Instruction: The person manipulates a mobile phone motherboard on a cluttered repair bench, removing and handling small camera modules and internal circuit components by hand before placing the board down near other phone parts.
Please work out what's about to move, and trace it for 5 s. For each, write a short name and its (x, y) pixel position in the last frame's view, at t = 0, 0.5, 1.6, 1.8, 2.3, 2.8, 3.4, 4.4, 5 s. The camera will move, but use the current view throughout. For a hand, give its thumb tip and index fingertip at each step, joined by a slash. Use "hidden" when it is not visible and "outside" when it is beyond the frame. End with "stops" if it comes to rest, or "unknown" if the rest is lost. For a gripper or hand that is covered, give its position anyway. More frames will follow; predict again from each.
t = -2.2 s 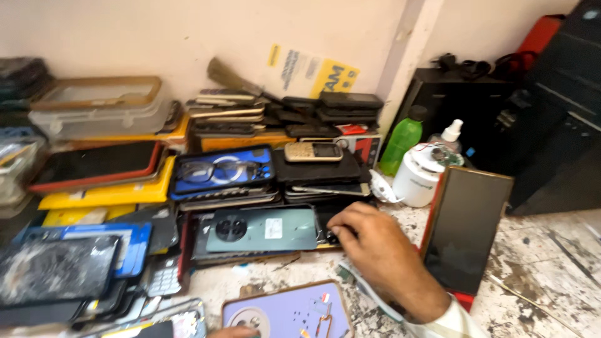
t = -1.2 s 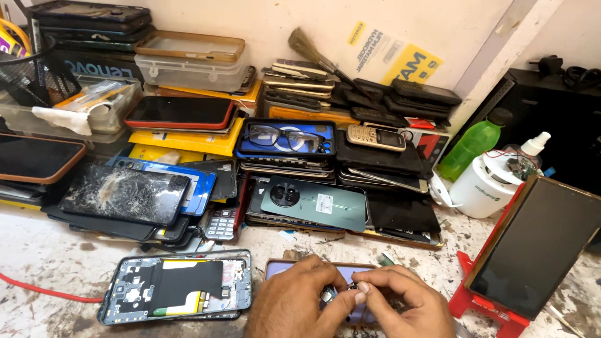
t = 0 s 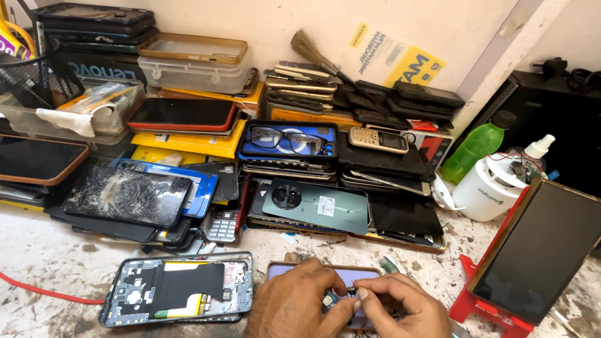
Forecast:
phone motherboard: (329, 300) (330, 301) (323, 299) (312, 295) (298, 293) (304, 298) (316, 300) (317, 283) (334, 280)
small camera module with silver rim: (352, 291) (350, 289) (349, 287) (343, 282) (332, 279) (339, 285) (388, 286) (364, 302) (370, 288)
small black camera module: hidden hidden (357, 285) (377, 285) (387, 301) (381, 302) hidden hidden hidden
left hand: (351, 309)/(338, 291) (347, 303)/(339, 289) (345, 300)/(342, 283) (339, 294)/(338, 276) (326, 291)/(324, 279) (332, 299)/(328, 288) (322, 252)/(324, 248) (303, 268)/(301, 241) (321, 277)/(311, 244)
right hand: (361, 290)/(361, 282) (360, 293)/(358, 285) (371, 293)/(368, 284) (386, 296)/(385, 282) (397, 308)/(396, 293) (389, 305)/(386, 285) (399, 283)/(402, 271) (376, 305)/(380, 296) (379, 294)/(386, 288)

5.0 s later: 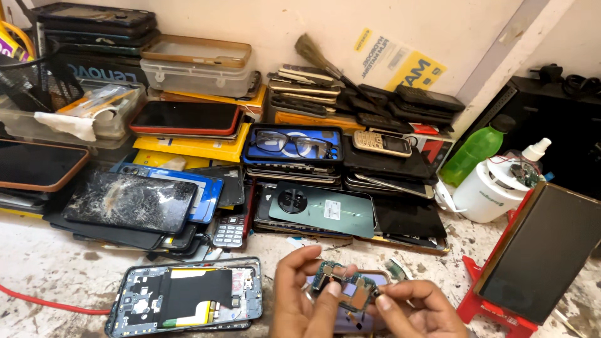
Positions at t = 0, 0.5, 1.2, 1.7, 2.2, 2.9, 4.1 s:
phone motherboard: (344, 286) (347, 286) (352, 293) (349, 297) (352, 297) (353, 305) (356, 304)
small camera module with silver rim: (377, 293) (394, 295) (362, 304) (359, 306) (362, 305) stops
left hand: (331, 284)/(320, 250) (336, 300)/(336, 270) (345, 304)/(339, 282) (343, 304)/(337, 282) (345, 306)/(341, 286) (348, 310)/(341, 287) (345, 313)/(349, 284)
right hand: (386, 300)/(392, 293) (404, 295)/(417, 288) (375, 303)/(389, 306) (363, 313)/(369, 301) (365, 312)/(372, 300) (387, 308)/(398, 279) (378, 308)/(376, 281)

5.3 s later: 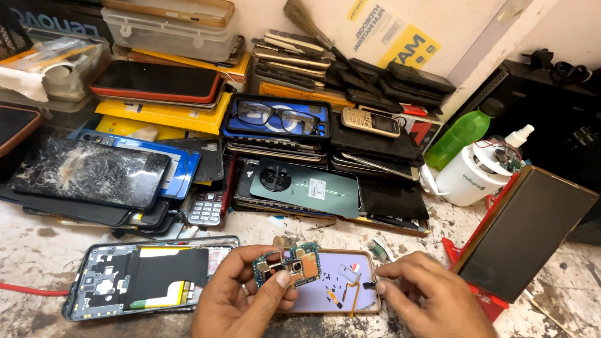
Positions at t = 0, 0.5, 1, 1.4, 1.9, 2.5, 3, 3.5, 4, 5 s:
phone motherboard: (287, 267) (293, 267) (314, 283) (327, 292) (324, 291) (330, 300) (330, 306) (330, 307) (328, 311) (325, 308)
small camera module with silver rim: (297, 267) (303, 266) (323, 283) hidden hidden hidden hidden hidden hidden hidden
small black camera module: (369, 285) (372, 284) (385, 284) (335, 290) (337, 287) (349, 293) (349, 298) (348, 298) stops
left hand: (280, 276)/(275, 249) (286, 277)/(283, 254) (308, 292)/(304, 262) (320, 299)/(317, 272) (325, 295)/(321, 277) (330, 298)/(325, 284) (336, 300)/(328, 291) (341, 304)/(334, 295) (332, 304)/(326, 295) (337, 301)/(323, 292)
right hand: (385, 288)/(381, 275) (374, 285)/(376, 276) (397, 288)/(398, 276) (358, 298)/(362, 287) (345, 289)/(353, 280) (352, 298)/(363, 286) (361, 298)/(365, 285) (360, 296)/(363, 288) (358, 300)/(360, 291) (356, 302)/(356, 287)

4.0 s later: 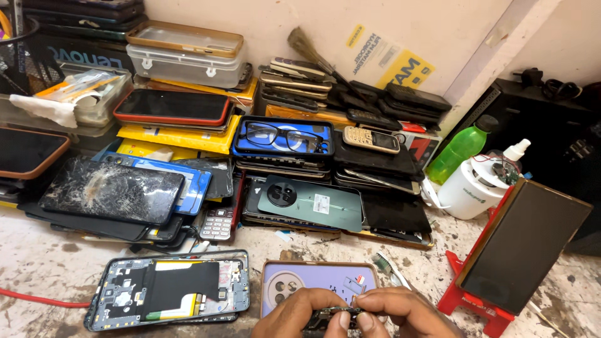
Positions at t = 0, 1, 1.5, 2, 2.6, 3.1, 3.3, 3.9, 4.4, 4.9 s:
small black camera module: (354, 314) (354, 311) (350, 308) (349, 309) hidden hidden hidden hidden (355, 312) (350, 301)
left hand: (340, 311)/(334, 303) (344, 310)/(332, 302) (346, 308)/(333, 301) (342, 308)/(330, 301) (347, 313)/(333, 308) (351, 315)/(341, 305) (353, 317)/(343, 307) (353, 314)/(344, 306) (353, 319)/(347, 301) (328, 307)/(336, 281)
right hand: (365, 309)/(367, 300) (363, 311)/(363, 297) (361, 307)/(363, 298) (361, 312)/(359, 296) (367, 318)/(364, 300) (368, 315)/(370, 299) (369, 317)/(373, 301) (371, 319)/(375, 293) (367, 311)/(376, 293) (360, 307)/(356, 285)

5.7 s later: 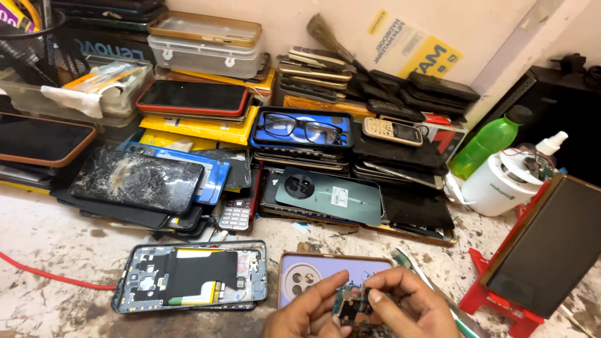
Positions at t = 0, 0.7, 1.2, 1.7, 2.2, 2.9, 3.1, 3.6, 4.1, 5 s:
phone motherboard: (357, 306) (322, 298) (354, 298) (359, 303) (363, 305) (360, 305) (360, 305) (359, 304) (361, 308) (348, 321)
small camera module with silver rim: hidden (328, 299) (361, 296) (366, 302) (369, 304) (368, 305) (368, 305) (367, 303) (369, 307) hidden
small black camera module: (366, 292) (407, 296) (437, 299) (424, 300) (416, 308) (415, 306) (414, 304) (412, 304) (398, 306) (368, 308)
left hand: (337, 319)/(339, 277) (290, 303)/(290, 274) (323, 309)/(329, 264) (331, 314)/(334, 274) (333, 312)/(334, 276) (333, 316)/(333, 277) (332, 316)/(333, 278) (332, 315)/(332, 276) (331, 317)/(334, 280) (356, 318)/(360, 301)
right hand: (374, 295)/(372, 284) (456, 295)/(452, 280) (448, 294)/(447, 284) (433, 302)/(434, 291) (425, 308)/(427, 301) (427, 306)/(427, 298) (424, 308)/(426, 298) (421, 310)/(422, 301) (405, 307)/(408, 299) (386, 330)/(381, 312)

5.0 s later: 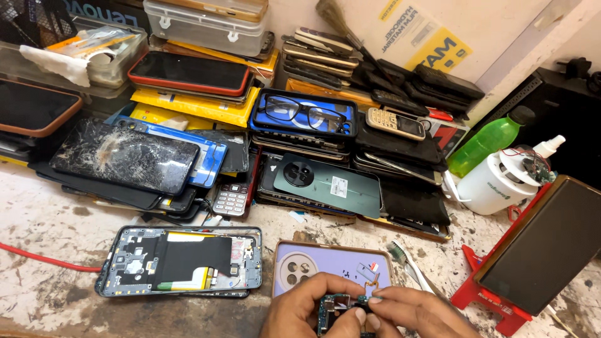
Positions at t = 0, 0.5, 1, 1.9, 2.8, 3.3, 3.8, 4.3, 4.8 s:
phone motherboard: (344, 314) (344, 315) (350, 306) (344, 312) (344, 305) (354, 307) (350, 308) (359, 313) (356, 313)
small black camera module: (363, 300) (366, 304) (403, 290) (408, 301) (385, 304) (373, 306) (368, 302) hidden hidden
left hand: (353, 311)/(357, 293) (354, 309)/(358, 295) (345, 308)/(350, 278) (342, 313)/(347, 274) (317, 308)/(329, 290) (353, 311)/(357, 281) (357, 305)/(355, 289) (360, 312)/(357, 296) (359, 312)/(356, 296)
right hand: (380, 323)/(376, 306) (372, 316)/(377, 304) (411, 298)/(417, 291) (413, 304)/(416, 292) (393, 321)/(396, 315) (383, 308)/(399, 304) (366, 308)/(382, 307) (376, 313)/(384, 293) (374, 312)/(376, 296)

